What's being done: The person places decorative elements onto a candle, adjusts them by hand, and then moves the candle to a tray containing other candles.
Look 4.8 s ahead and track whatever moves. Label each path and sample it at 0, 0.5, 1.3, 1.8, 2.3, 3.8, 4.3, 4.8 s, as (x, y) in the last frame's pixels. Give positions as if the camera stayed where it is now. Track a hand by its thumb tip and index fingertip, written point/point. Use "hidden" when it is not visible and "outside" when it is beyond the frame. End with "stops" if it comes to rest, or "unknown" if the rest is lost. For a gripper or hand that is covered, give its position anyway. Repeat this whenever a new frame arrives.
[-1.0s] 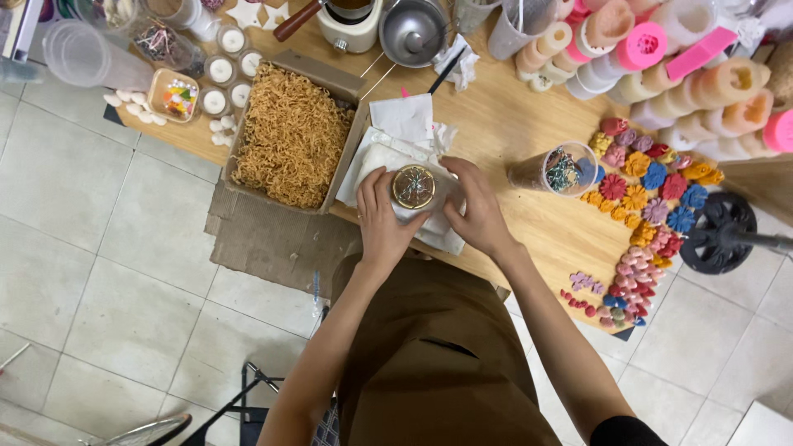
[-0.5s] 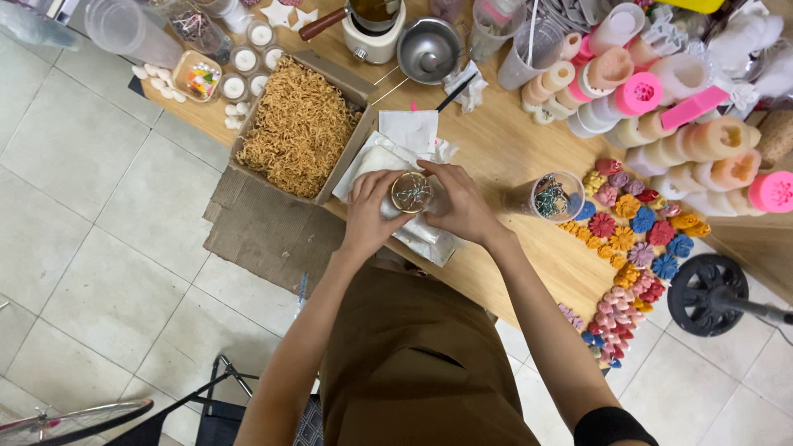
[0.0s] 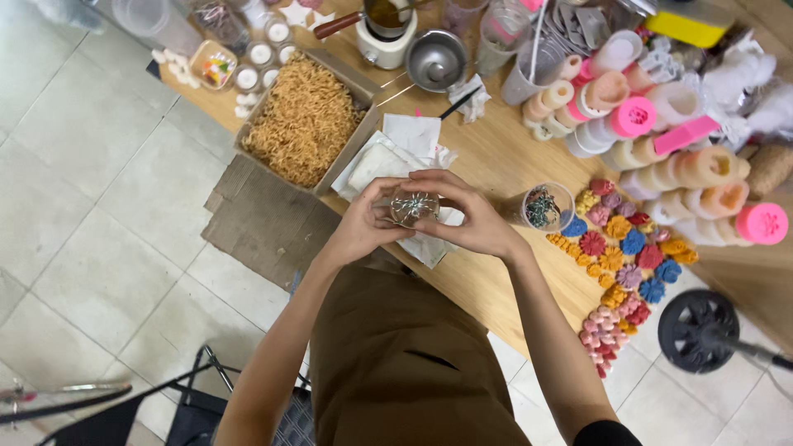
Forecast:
gold-lidded candle jar with twine bow: (414, 207) (263, 185) outside outside outside outside outside outside
left hand: (409, 232)/(405, 184) (273, 214)/(242, 167) outside outside outside outside outside outside
right hand: (417, 230)/(403, 187) (300, 208)/(290, 158) outside outside outside outside outside outside

